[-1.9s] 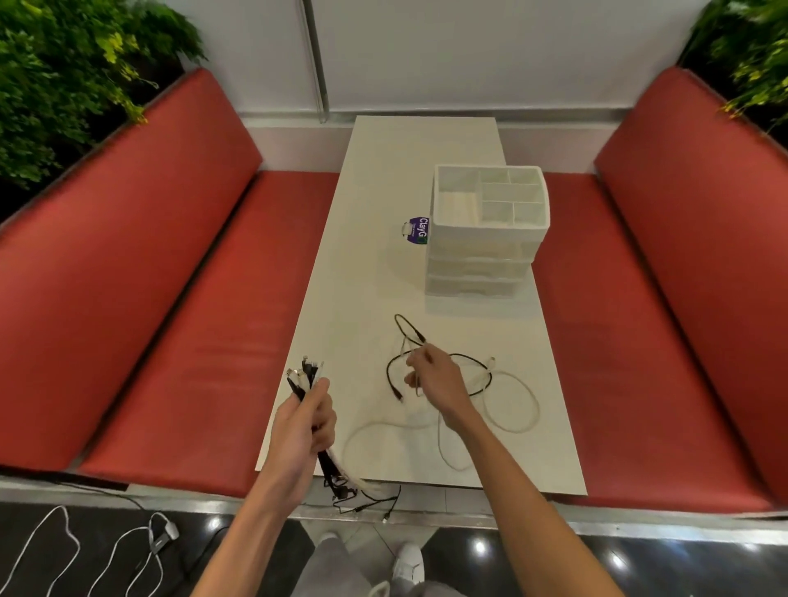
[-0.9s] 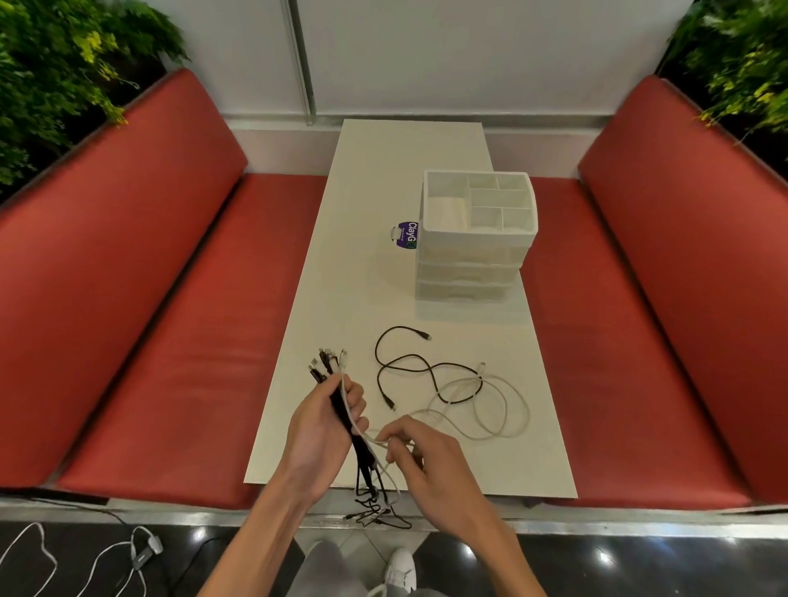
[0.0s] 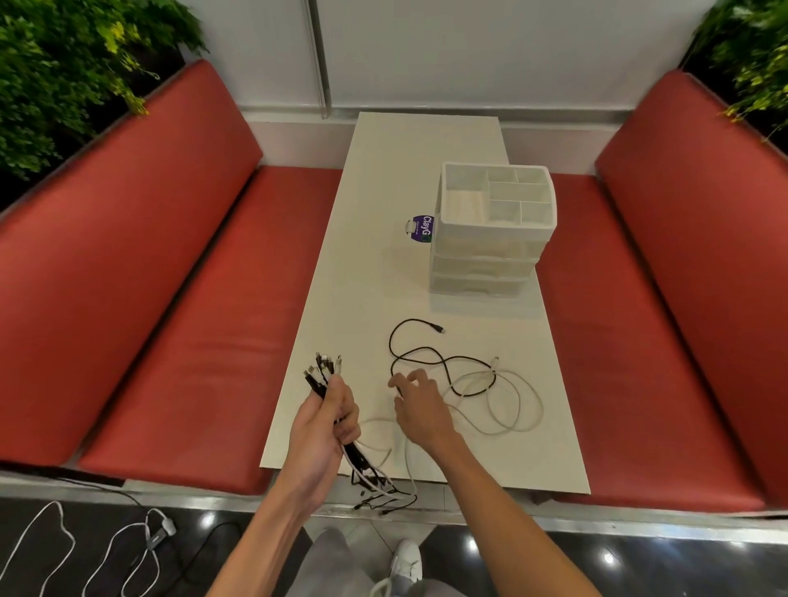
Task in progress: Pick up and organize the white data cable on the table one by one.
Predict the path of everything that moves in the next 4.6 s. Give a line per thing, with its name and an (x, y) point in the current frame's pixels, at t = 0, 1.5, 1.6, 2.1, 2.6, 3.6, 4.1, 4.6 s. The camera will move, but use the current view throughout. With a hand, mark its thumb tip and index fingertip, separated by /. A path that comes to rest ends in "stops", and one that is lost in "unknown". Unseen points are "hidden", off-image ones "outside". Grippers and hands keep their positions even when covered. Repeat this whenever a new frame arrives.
bundle of black and white data cables: (351, 449) (376, 449) (381, 448) (383, 455) (374, 435) (356, 433) (321, 428) (289, 426)
white data cable: (490, 406) hidden (520, 404) (512, 407) (489, 406) (482, 411) (470, 402) (485, 416)
black data cable: (440, 361) (433, 430) (446, 423) (456, 369) (462, 413) (397, 397) (394, 424) (390, 428)
left hand: (338, 377)/(337, 410) (380, 381)/(380, 417) (385, 387)/(406, 404) (389, 386)/(404, 397) (360, 355)/(363, 395) (339, 335)/(332, 378) (301, 332)/(292, 376) (255, 334)/(252, 380)
right hand: (403, 398)/(394, 384) (430, 390)/(434, 376) (412, 402)/(413, 393) (399, 393)/(404, 383) (348, 435)/(352, 435) (362, 467)/(372, 423) (481, 447)/(475, 439) (541, 332)/(541, 348)

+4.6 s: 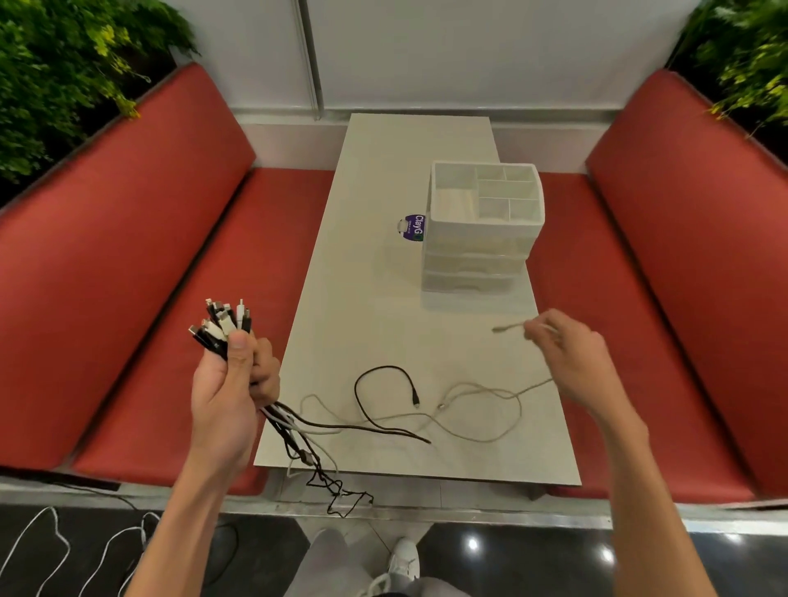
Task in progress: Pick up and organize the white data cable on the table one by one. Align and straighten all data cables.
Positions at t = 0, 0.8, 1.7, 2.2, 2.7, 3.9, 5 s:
bundle of black and white data cables: (278, 418) (237, 472) outside outside outside outside outside
white data cable: (474, 409) (459, 429) (355, 568) hidden hidden hidden hidden
black data cable: (376, 416) (359, 451) outside hidden hidden hidden hidden
left hand: (243, 328)/(241, 373) (183, 376)/(184, 423) outside outside outside outside outside
right hand: (528, 325)/(528, 341) (425, 481)/(439, 456) outside outside outside outside outside

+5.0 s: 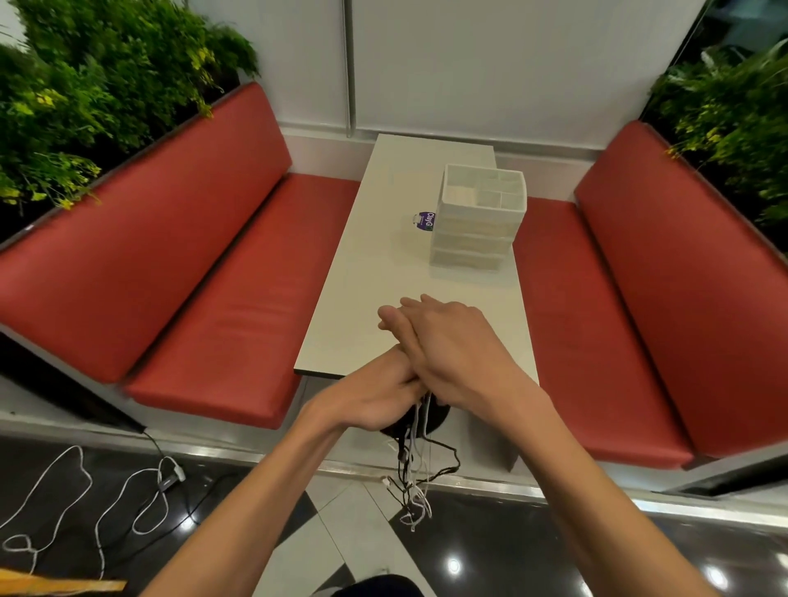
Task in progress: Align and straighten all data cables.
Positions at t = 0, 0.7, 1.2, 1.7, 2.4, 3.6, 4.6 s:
bundle of black and white data cables: (416, 418) (378, 339) (334, 348) (365, 300) (384, 210) (413, 186) (416, 186)
left hand: (430, 372)/(431, 383) (377, 258)/(401, 300) (355, 251)/(372, 284) (397, 236)/(399, 249) (407, 137)/(408, 162) (395, 90)/(405, 110) (416, 106)/(424, 128)
right hand: (384, 307)/(390, 332) (383, 323)/(373, 350) (387, 264)/(409, 278) (373, 192)/(398, 205) (392, 99)/(413, 100) (422, 167)/(400, 204) (413, 169)/(423, 200)

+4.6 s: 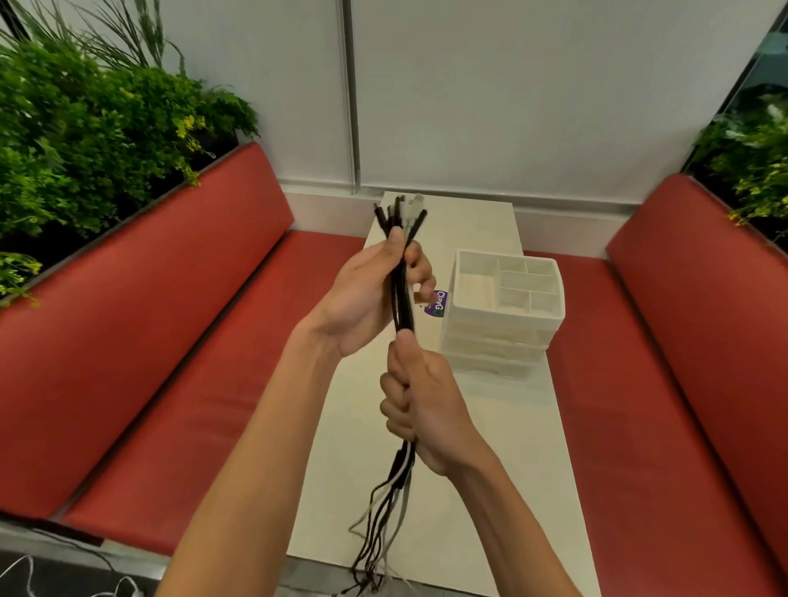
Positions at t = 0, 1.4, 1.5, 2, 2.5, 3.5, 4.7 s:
bundle of black and white data cables: (405, 357) (460, 337) (463, 344) (464, 383) (444, 394) (403, 435) (395, 403)
left hand: (406, 232)/(418, 266) (454, 345)/(438, 391) (459, 355)/(449, 397) (450, 415)/(437, 458) (434, 428)/(449, 461) (397, 467)/(394, 485) (393, 415)/(397, 431)
right hand: (401, 328)/(417, 378) (506, 187)/(500, 222) (510, 181)/(503, 217) (530, 215)/(524, 239) (455, 255)/(454, 265) (393, 367)/(417, 351) (389, 485)/(383, 493)

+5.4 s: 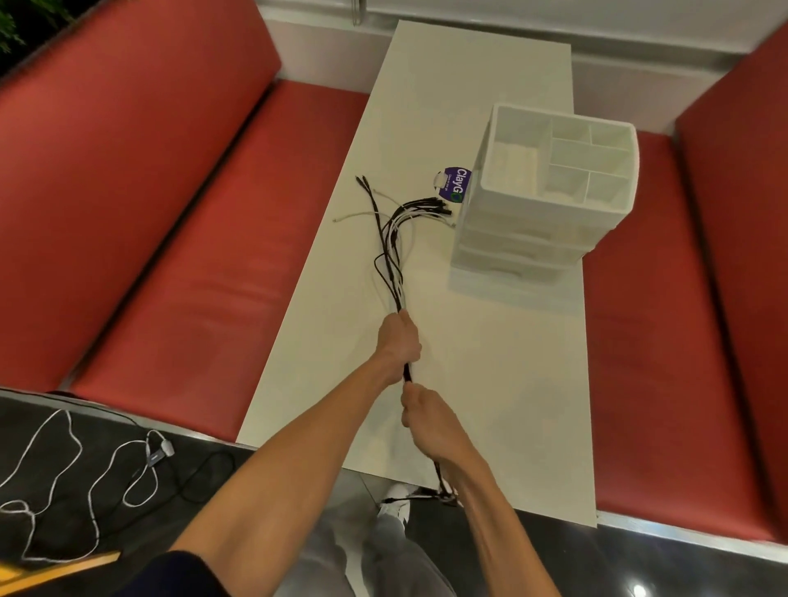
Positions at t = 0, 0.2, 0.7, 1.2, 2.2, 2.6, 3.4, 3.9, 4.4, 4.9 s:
bundle of black and white data cables: (400, 305) (406, 303) (397, 318) (404, 313) (402, 287) (388, 290) (381, 314) (382, 289) (392, 270) (381, 259)
left hand: (401, 314)/(413, 329) (408, 312)/(418, 318) (392, 301)/(415, 322) (409, 329)/(410, 336) (401, 278)/(414, 300) (386, 289)/(396, 305) (391, 342)/(397, 349) (388, 299)/(397, 315) (393, 270)/(405, 293) (382, 254)/(392, 274)
right hand: (416, 393)/(401, 405) (422, 385)/(427, 397) (419, 387)/(419, 404) (413, 369)/(408, 402) (401, 378)/(399, 402) (398, 393)/(393, 425) (393, 374)/(388, 407) (397, 369)/(384, 412) (401, 375)/(391, 411) (401, 392)/(408, 428)

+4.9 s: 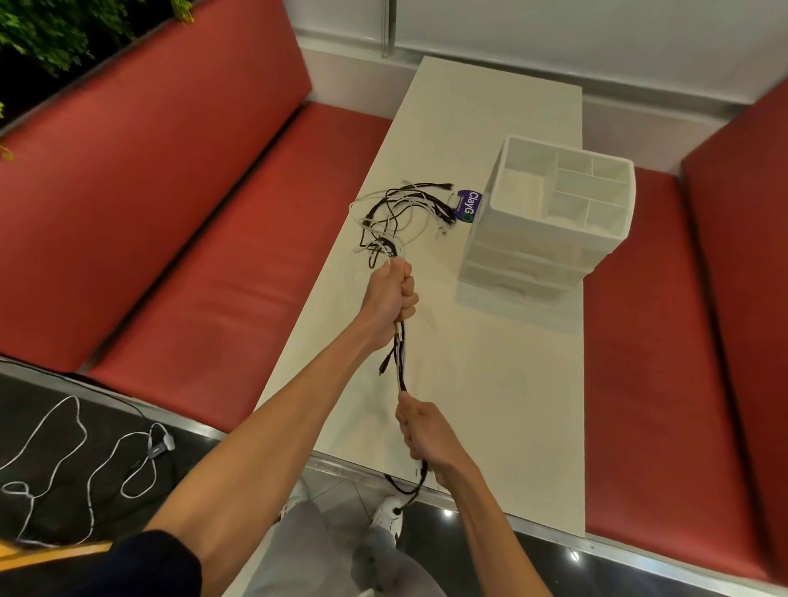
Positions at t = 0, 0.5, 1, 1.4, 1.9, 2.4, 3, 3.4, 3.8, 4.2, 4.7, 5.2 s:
bundle of black and white data cables: (395, 265) (396, 270) (405, 276) (385, 277) (436, 288) (411, 295) (392, 299) (389, 306) (394, 311) (416, 324) (429, 326) (421, 323)
left hand: (397, 260)/(404, 278) (385, 213)/(392, 229) (408, 219)/(413, 235) (388, 222)/(391, 234) (441, 307)/(429, 328) (420, 308)/(420, 332) (402, 305)/(412, 323) (398, 310)/(401, 326) (414, 321)/(412, 335) (436, 335)/(450, 350) (456, 358)/(456, 382) (507, 350)/(478, 368)
right hand: (405, 389)/(409, 423) (412, 383)/(402, 413) (413, 365)/(407, 395) (447, 400)/(453, 431) (437, 341)/(429, 366) (491, 394)/(486, 405) (446, 349)/(436, 341) (449, 357)/(449, 383) (515, 366)/(511, 385) (477, 361)/(468, 370) (473, 364)/(480, 366) (486, 361)/(487, 366)

